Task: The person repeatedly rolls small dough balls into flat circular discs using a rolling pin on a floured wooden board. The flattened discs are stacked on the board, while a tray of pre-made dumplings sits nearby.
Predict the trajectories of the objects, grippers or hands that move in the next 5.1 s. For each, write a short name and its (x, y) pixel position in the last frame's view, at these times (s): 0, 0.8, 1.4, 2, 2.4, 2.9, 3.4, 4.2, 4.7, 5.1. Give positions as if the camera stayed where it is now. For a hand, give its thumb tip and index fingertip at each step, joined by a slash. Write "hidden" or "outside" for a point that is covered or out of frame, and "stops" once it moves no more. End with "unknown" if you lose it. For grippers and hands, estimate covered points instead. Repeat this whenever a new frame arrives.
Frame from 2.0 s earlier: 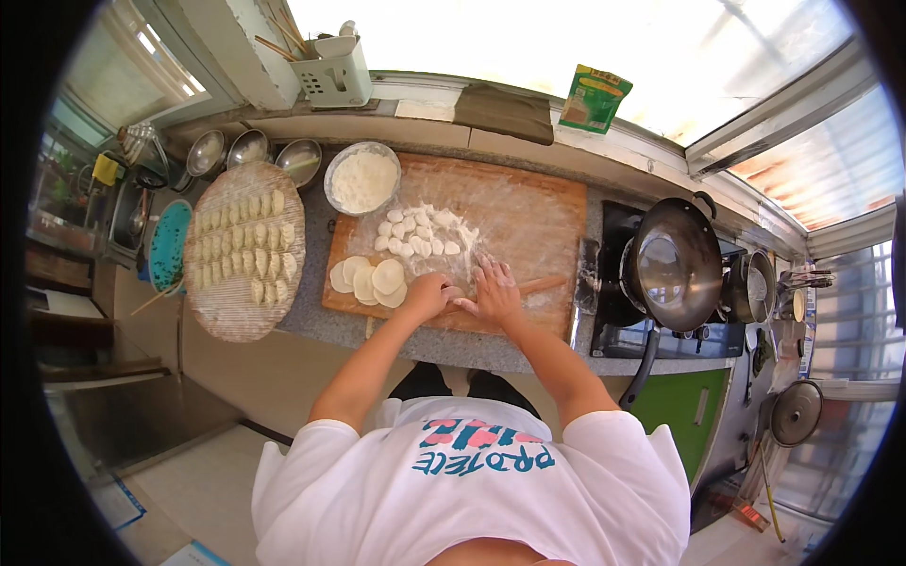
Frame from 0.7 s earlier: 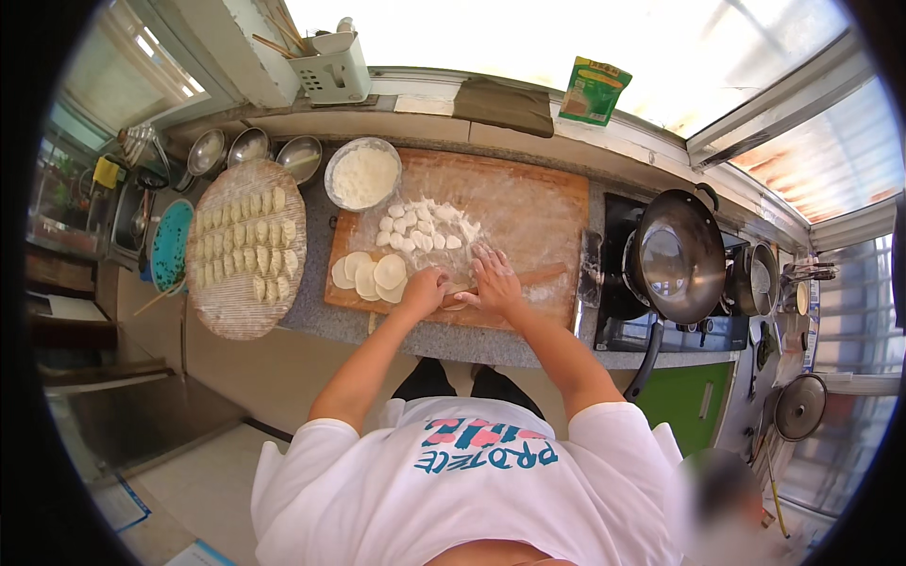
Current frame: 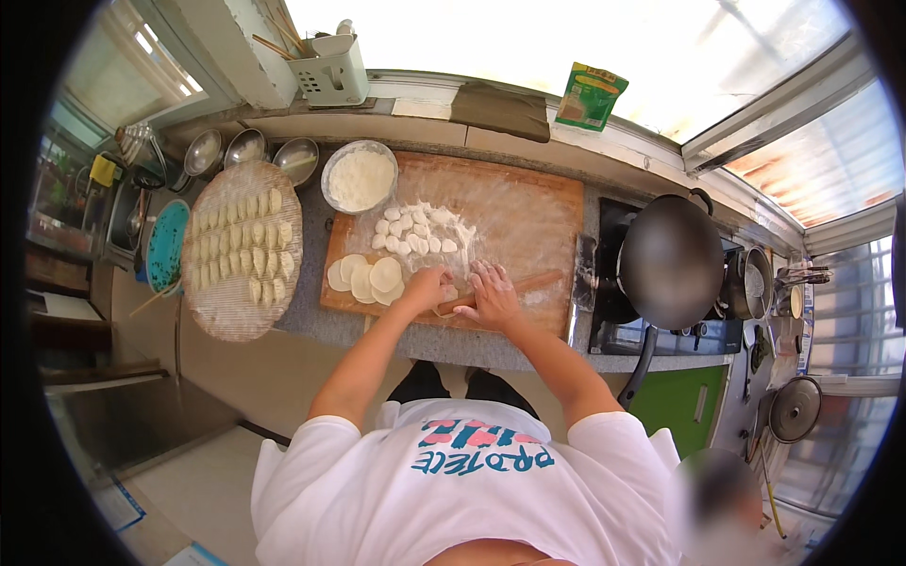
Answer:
wooden rolling pin: (500, 294) (498, 293) (501, 294) (503, 297) (505, 302) (507, 302) (506, 301) (506, 312) stops
white dough piece: (446, 296) (449, 296) (452, 298) (454, 298) (442, 300) (396, 294) stops
left hand: (448, 289)/(447, 281) (442, 294)/(442, 293) (447, 297)/(446, 294) (455, 293)/(452, 289) (442, 294)/(441, 291) (391, 295)/(387, 284) (432, 270)/(433, 261) (486, 279)/(483, 250) (502, 291)/(496, 247) (483, 275)/(467, 239)
right hand: (457, 308)/(472, 277) (461, 316)/(468, 285) (464, 319)/(470, 293) (467, 321)/(475, 290) (478, 323)/(482, 303) (480, 323)/(483, 303) (478, 322)/(482, 303) (480, 333)/(481, 315) (480, 337)/(481, 316) (485, 330)/(483, 313)

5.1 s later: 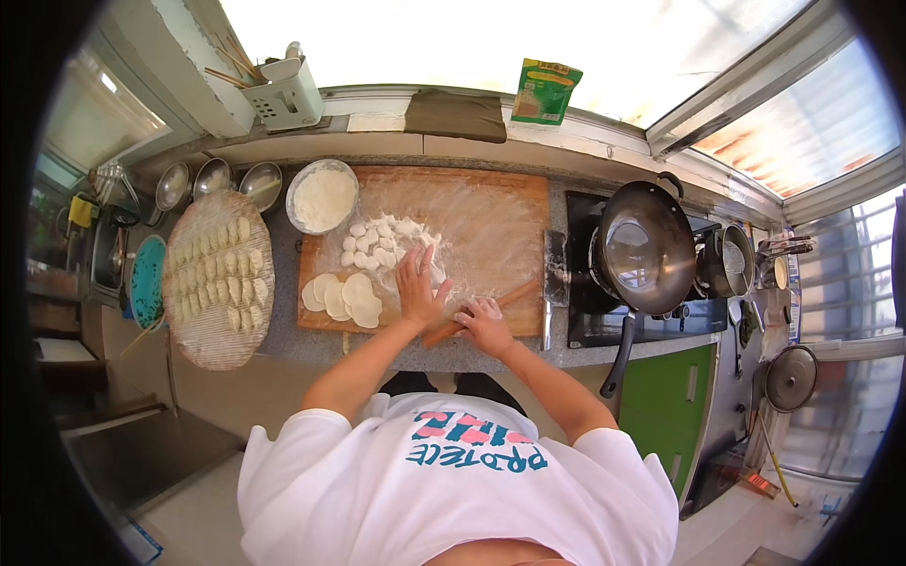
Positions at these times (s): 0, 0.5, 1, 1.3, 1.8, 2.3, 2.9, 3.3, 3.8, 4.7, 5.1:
wooden rolling pin: (480, 314) (481, 306) (475, 298) (474, 300) (473, 293) (472, 286) (471, 286) (473, 290) (479, 300) (480, 306) (473, 287)
left hand: (451, 281)/(431, 248) (436, 304)/(431, 297) (426, 298)/(425, 294) (425, 300)/(425, 297) (428, 296)/(429, 293) (423, 294)/(427, 291) (424, 293)/(424, 293) (426, 297)/(426, 295) (425, 300)/(429, 302) (431, 300)/(433, 301) (424, 293)/(424, 291)
right hand: (460, 335)/(456, 319) (457, 329)/(455, 312) (437, 309)/(442, 269) (438, 309)/(443, 270) (433, 300)/(442, 262) (429, 291)/(439, 253) (430, 291)/(439, 250) (435, 301)/(442, 261) (440, 312)/(445, 271) (448, 323)/(454, 283) (437, 293)/(443, 255)

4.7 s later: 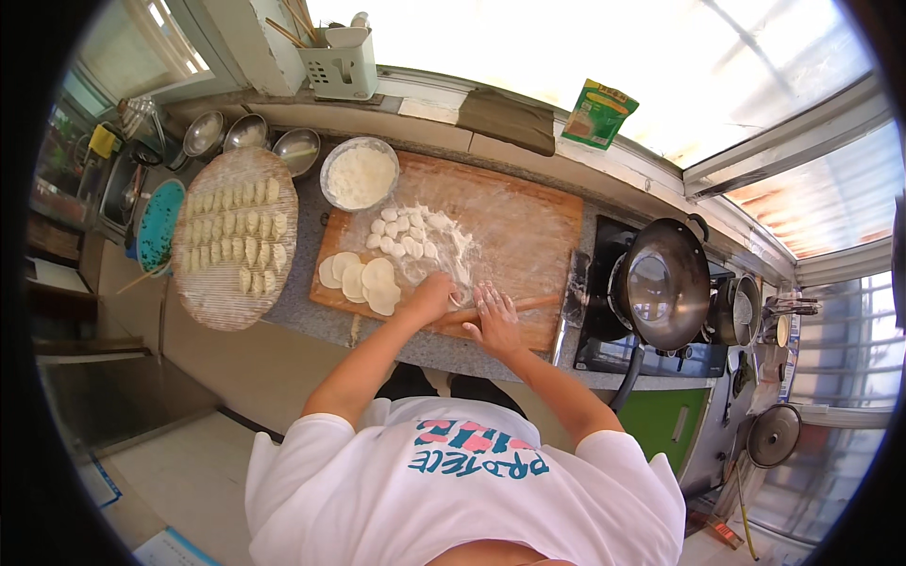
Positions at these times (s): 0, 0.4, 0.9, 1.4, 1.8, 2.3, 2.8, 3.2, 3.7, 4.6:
wooden rolling pin: (498, 311) (495, 291) (496, 313) (497, 314) (494, 292) (493, 296) (497, 308) (499, 309) (497, 295) (502, 306)
right hand: (463, 322)/(476, 284) (457, 291)/(471, 254) (467, 325)/(472, 296) (466, 333)/(474, 306) (451, 296)/(468, 270) (450, 297)/(469, 270) (459, 317)/(476, 292) (461, 329)/(473, 301) (452, 307)/(467, 276) (469, 327)/(472, 305)

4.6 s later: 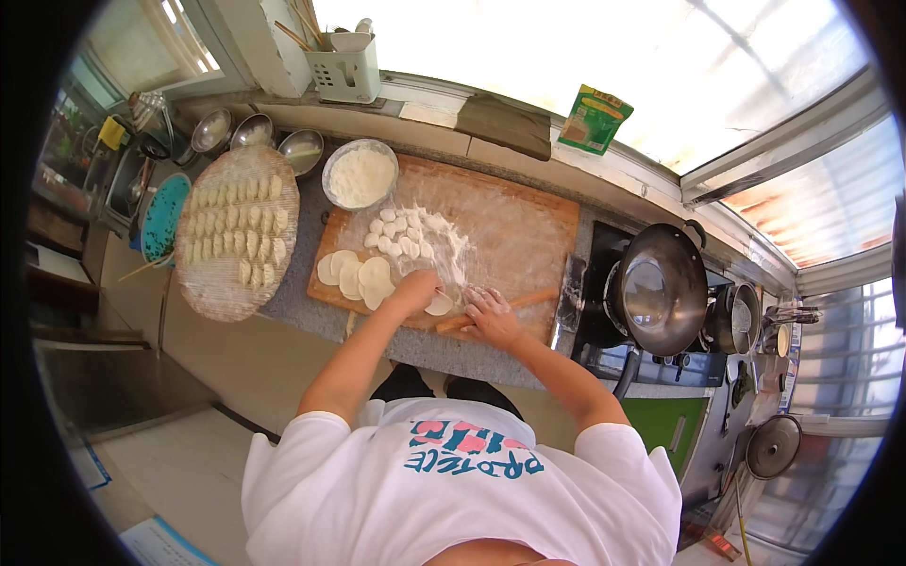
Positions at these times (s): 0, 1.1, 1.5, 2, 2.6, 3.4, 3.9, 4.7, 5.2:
right hand: (463, 330)/(467, 309) (451, 331)/(459, 304) (449, 326)/(456, 298) (444, 319)/(461, 286) (460, 337)/(465, 311) (462, 330)/(466, 310) (450, 312)/(460, 285) (459, 330)/(470, 301) (464, 328)/(471, 309)

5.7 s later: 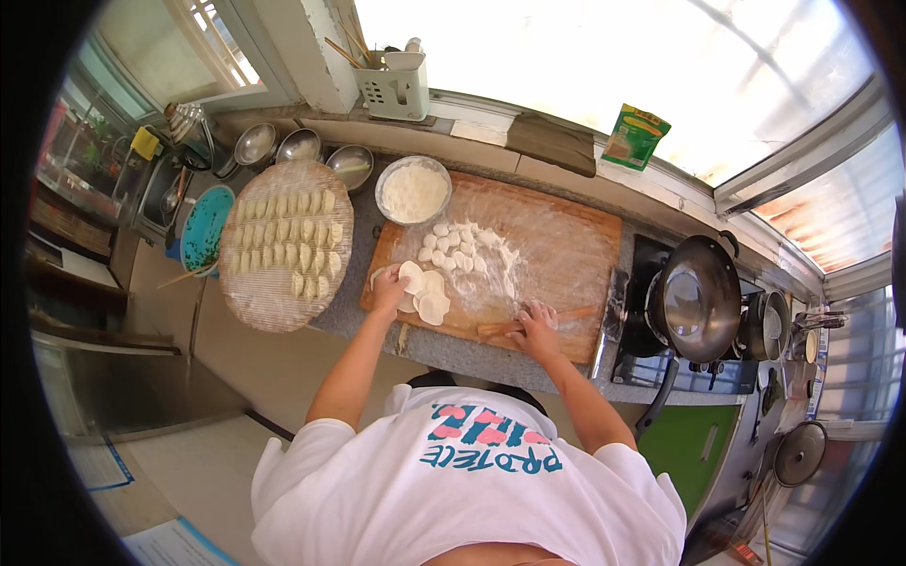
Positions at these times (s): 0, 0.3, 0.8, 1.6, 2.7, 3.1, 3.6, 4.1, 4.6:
wooden rolling pin: (537, 321) (537, 322) (535, 334) (540, 340) (543, 327) (542, 315) (537, 325) stops
white dough piece: (478, 263) (478, 263) (478, 263) hidden (500, 308) (497, 304) (503, 314) (492, 315) (493, 314)
left hand: (411, 278)/(407, 267) (423, 276)/(424, 263) (485, 283)/(486, 271) (533, 315)/(540, 277) (496, 311)/(496, 302) (493, 304)/(493, 301) (502, 313)/(505, 312) (489, 313)/(494, 311) (488, 314)/(486, 312)
right hand: (509, 336)/(518, 318) (508, 334)/(517, 318) (503, 344)/(514, 329) (504, 349)/(513, 334) (517, 337)/(518, 323) (501, 315)/(520, 279) (502, 339)/(516, 314) (508, 345)/(518, 324) (506, 346)/(521, 320)

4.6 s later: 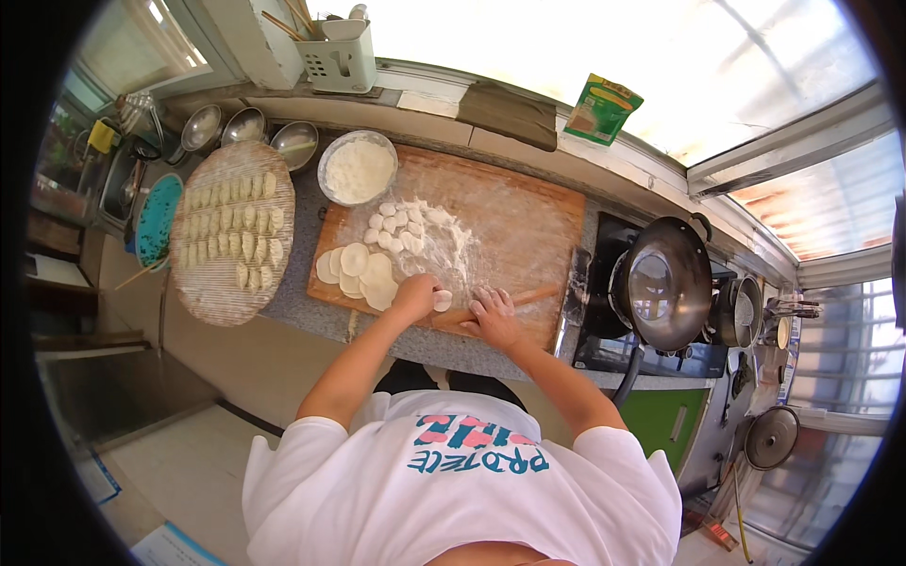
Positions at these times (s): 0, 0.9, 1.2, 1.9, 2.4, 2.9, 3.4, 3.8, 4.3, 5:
wooden rolling pin: (495, 307) (491, 287) (496, 300) (498, 305) (500, 305) (500, 292) (498, 285) (501, 305) stops
right hand: (460, 330)/(474, 303) (440, 293)/(461, 264) (458, 325)/(469, 297) (459, 329)/(473, 300) (462, 328)/(474, 302) (449, 307)/(467, 278) (449, 284)/(470, 259) (463, 324)/(478, 297) (468, 330)/(479, 305) (458, 327)/(475, 299)

